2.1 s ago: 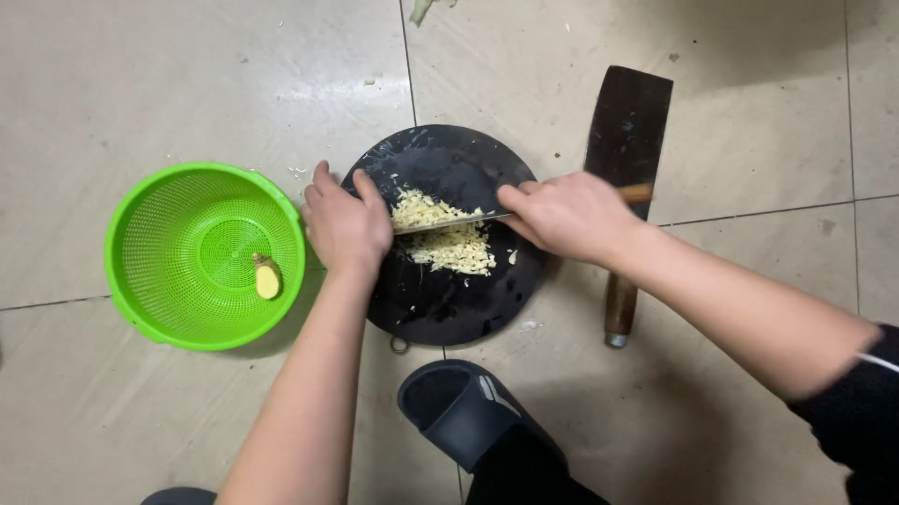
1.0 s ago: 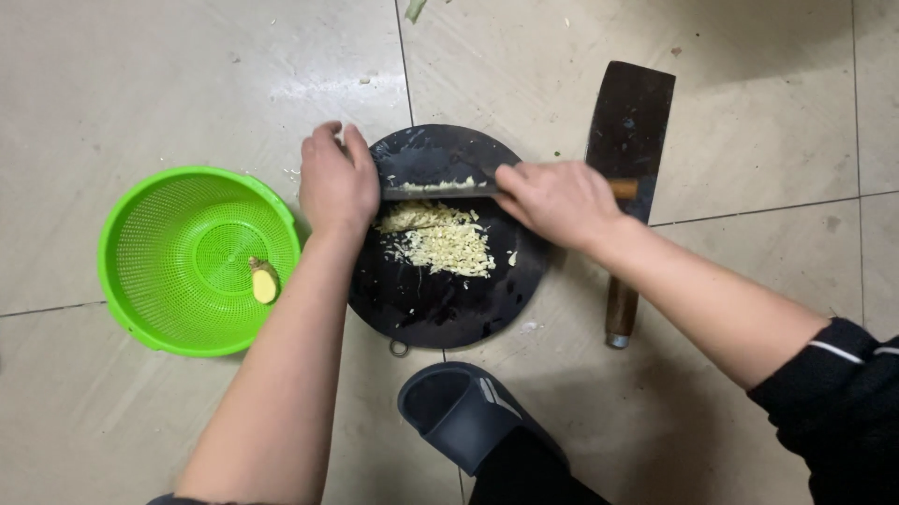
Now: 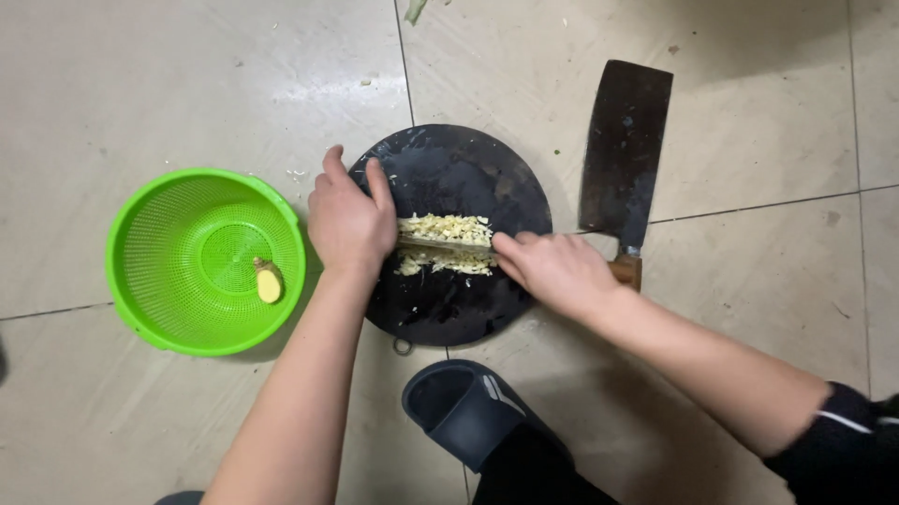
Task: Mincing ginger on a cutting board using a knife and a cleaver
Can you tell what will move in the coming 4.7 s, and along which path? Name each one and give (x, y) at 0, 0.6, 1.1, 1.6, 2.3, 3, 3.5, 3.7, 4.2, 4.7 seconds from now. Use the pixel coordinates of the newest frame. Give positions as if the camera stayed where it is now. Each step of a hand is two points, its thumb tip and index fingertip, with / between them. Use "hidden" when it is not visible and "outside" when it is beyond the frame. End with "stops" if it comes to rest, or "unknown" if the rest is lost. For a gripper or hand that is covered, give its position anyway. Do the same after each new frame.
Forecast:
narrow knife with wooden handle: (472, 250) (472, 240) (474, 241) (471, 233) (467, 235) (472, 226) (471, 231) (473, 231) (464, 213) (468, 224)
left hand: (376, 163)/(339, 153) (365, 155)/(332, 153) (371, 153)/(337, 151) (358, 154)/(329, 152) (365, 153)/(333, 153) (362, 152)/(334, 156) (374, 150)/(342, 152) (366, 151)/(338, 153) (362, 142)/(336, 151) (360, 149)/(335, 154)
right hand: (503, 259)/(502, 246) (502, 248)/(498, 240) (505, 249)/(503, 243) (503, 238)/(499, 232) (497, 243)/(494, 235) (502, 228)/(501, 226) (498, 239)/(492, 232) (503, 239)/(498, 233) (493, 219)/(492, 214) (498, 229)/(495, 223)

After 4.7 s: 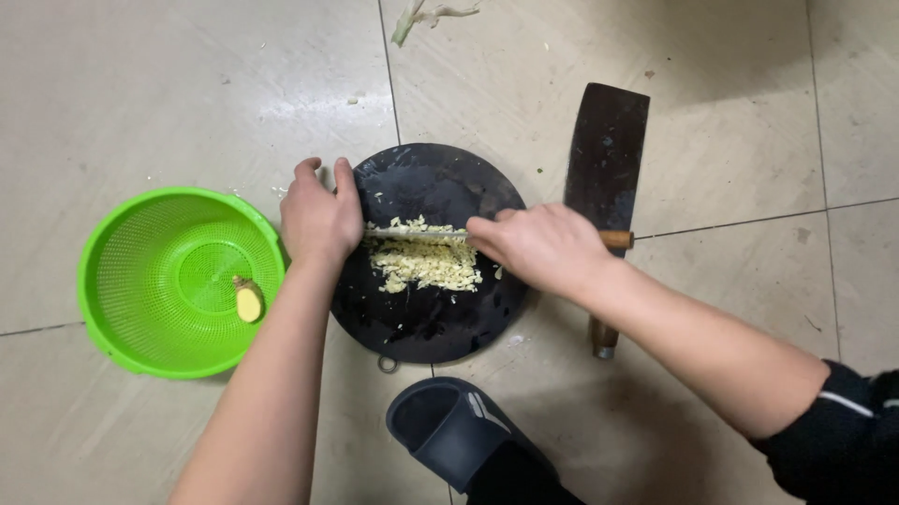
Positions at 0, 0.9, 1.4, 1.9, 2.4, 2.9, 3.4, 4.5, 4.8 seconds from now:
narrow knife with wooden handle: (449, 236) (459, 251) (460, 260) (461, 266) (432, 307) (438, 288) (441, 282) (429, 286) (432, 289)
left hand: (343, 162)/(317, 167) (359, 164)/(328, 168) (365, 169)/(330, 170) (362, 173)/(330, 169) (345, 188)/(304, 170) (345, 181)/(307, 172) (346, 178)/(308, 174) (356, 181)/(314, 164) (355, 179)/(310, 165)
right hand: (480, 240)/(477, 235) (486, 261)/(481, 250) (489, 268)/(484, 259) (487, 276)/(492, 276) (461, 326)/(462, 314) (466, 306)/(472, 295) (473, 304)/(486, 287) (453, 307)/(462, 294) (457, 308)/(467, 297)

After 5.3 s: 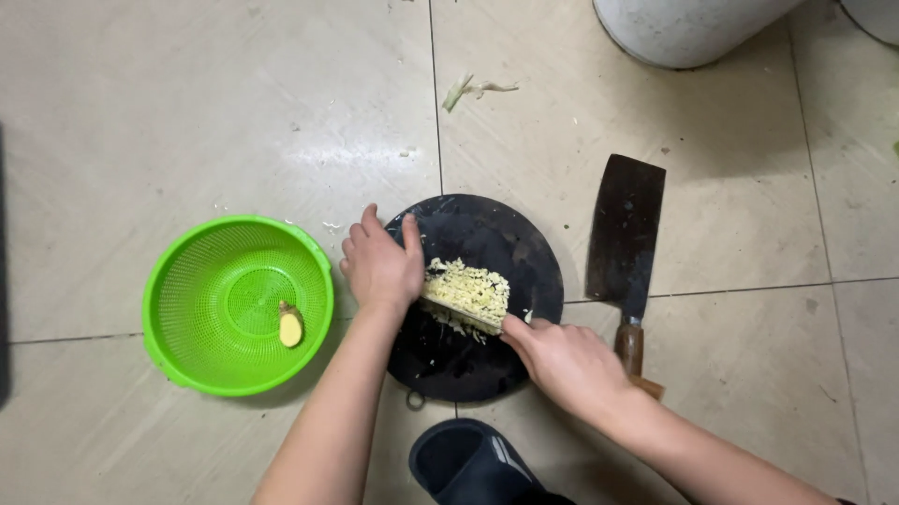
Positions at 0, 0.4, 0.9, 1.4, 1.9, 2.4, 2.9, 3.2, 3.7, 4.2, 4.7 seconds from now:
narrow knife with wooden handle: (483, 324) (484, 317) (492, 305) (492, 310) (488, 307) (489, 302) (488, 302) (485, 307) (485, 294) stops
right hand: (517, 338)/(504, 329) (517, 330)/(505, 321) (519, 315)/(523, 308) (516, 326)/(522, 322) (516, 321)/(514, 315) (520, 312)/(516, 307) (516, 317)/(509, 305) (516, 322)/(510, 311) (518, 302)/(511, 294) (518, 294)/(509, 286) (517, 301)/(512, 293)

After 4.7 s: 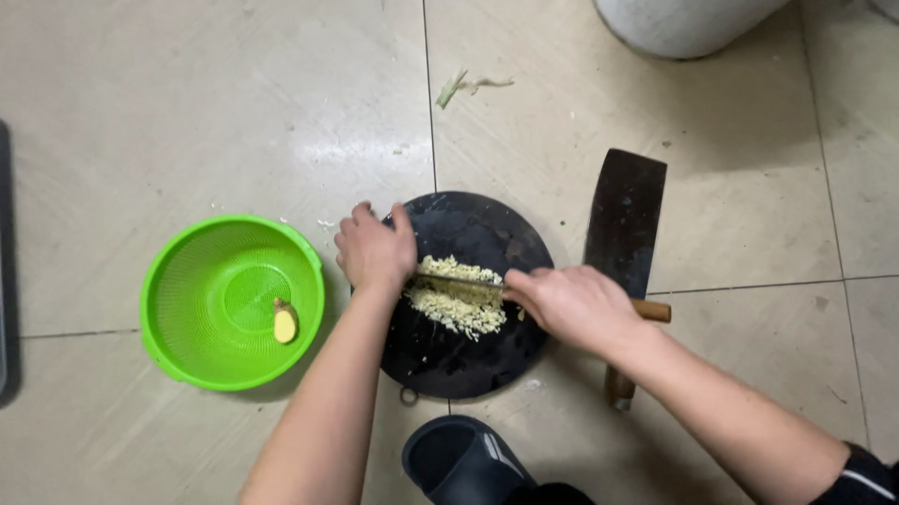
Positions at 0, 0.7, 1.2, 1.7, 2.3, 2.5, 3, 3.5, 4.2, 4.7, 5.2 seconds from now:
narrow knife with wooden handle: (485, 286) (484, 283) (484, 275) (488, 291) (495, 300) (503, 279) (471, 222) (456, 377) (476, 326) (490, 329) (486, 326)
round black cutting board: (455, 295) (455, 295) (455, 295) (455, 295) (455, 286) (460, 285) (466, 294) (476, 297) stops
pile of minced ginger: (458, 296) (458, 296) (458, 296) (458, 296) (458, 296) (458, 296) (458, 296) (458, 296) (471, 288) (478, 287) (478, 287)
left hand: (398, 207)/(367, 211) (396, 204)/(370, 212) (393, 204)/(369, 216) (356, 203)/(355, 214) (347, 255)/(355, 236) (353, 272)/(330, 256) (411, 396)/(372, 399) (348, 380)/(311, 364) (368, 285)/(349, 264) (399, 230)/(374, 223) (391, 234)/(372, 229)
right hand: (514, 296)/(510, 288) (514, 291)/(509, 285) (515, 284)/(511, 278) (534, 312)/(533, 301) (508, 360)/(510, 339) (512, 338)/(512, 321) (506, 260)/(498, 242) (497, 395)/(500, 387) (514, 350)/(516, 339) (527, 344)/(533, 333) (525, 340)/(511, 330)

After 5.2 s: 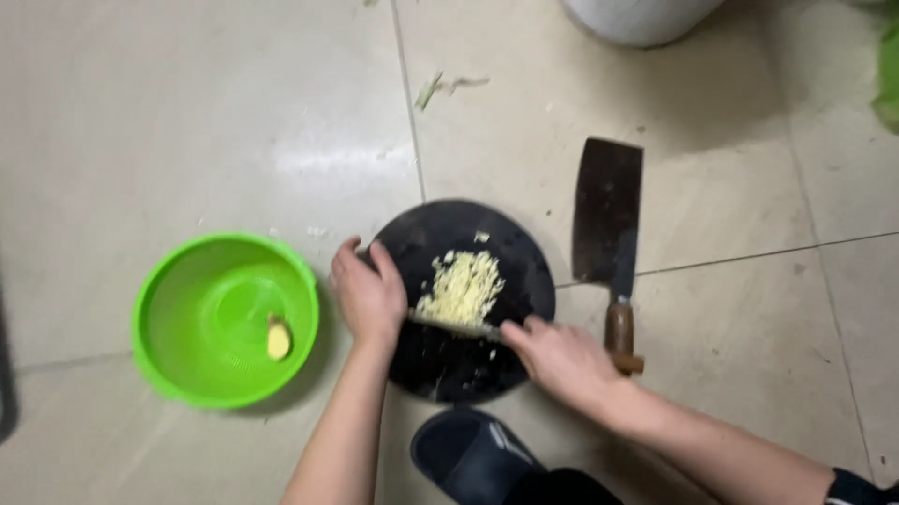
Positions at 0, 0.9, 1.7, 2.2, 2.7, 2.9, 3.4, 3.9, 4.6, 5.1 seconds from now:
narrow knife with wooden handle: (480, 331) (482, 292) (491, 249) hidden hidden hidden (480, 282) (476, 315) (476, 315) (482, 292)
left hand: (378, 248)/(359, 243) (383, 259)/(357, 239) (411, 304)/(358, 209) (372, 215)/(348, 147) (382, 237)/(366, 172) (388, 254)/(368, 184) (327, 301)/(305, 234) (253, 419)/(263, 376) (391, 271)/(390, 250) (388, 203)/(364, 193)
right hand: (520, 343)/(506, 333) (508, 316)/(503, 282) (531, 279)/(524, 271) unknown

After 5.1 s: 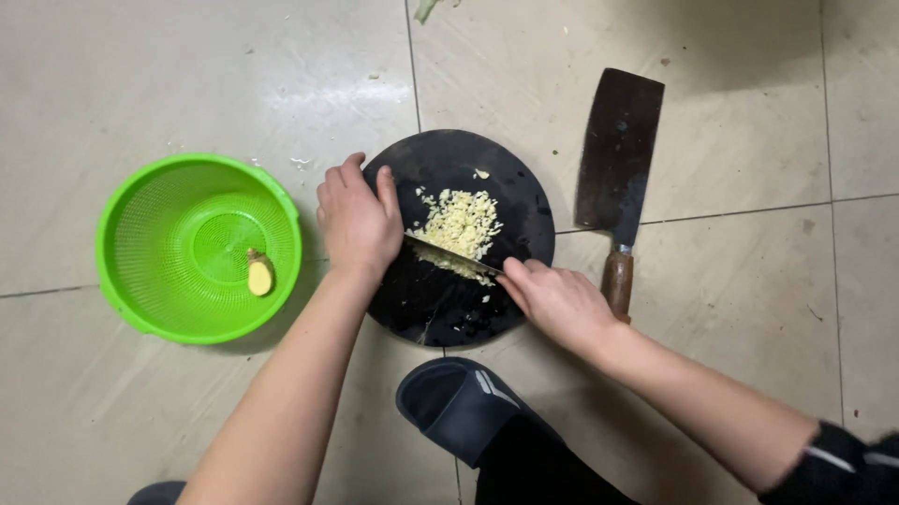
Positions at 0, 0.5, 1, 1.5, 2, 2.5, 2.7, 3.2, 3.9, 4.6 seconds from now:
narrow knife with wooden handle: (480, 267) (475, 273) (474, 263) (479, 247) (476, 241) (484, 232) (483, 233) (483, 222) stops
left hand: (387, 171)/(360, 158) (379, 171)/(356, 152) (382, 172)/(354, 149) (373, 172)/(348, 148) (373, 173)/(348, 149) (369, 171)/(348, 150) (369, 173)/(350, 150) (364, 173)/(346, 151) (361, 173)/(345, 155) (363, 164)/(342, 153)
right hand: (508, 281)/(518, 281) (508, 291)/(506, 285) (514, 275)/(499, 258) (521, 260)/(510, 252) (513, 251)/(504, 244) (523, 239)/(514, 235) (522, 242)/(515, 236) (520, 225)/(518, 222) (515, 221)/(511, 217) (520, 223)/(520, 217)

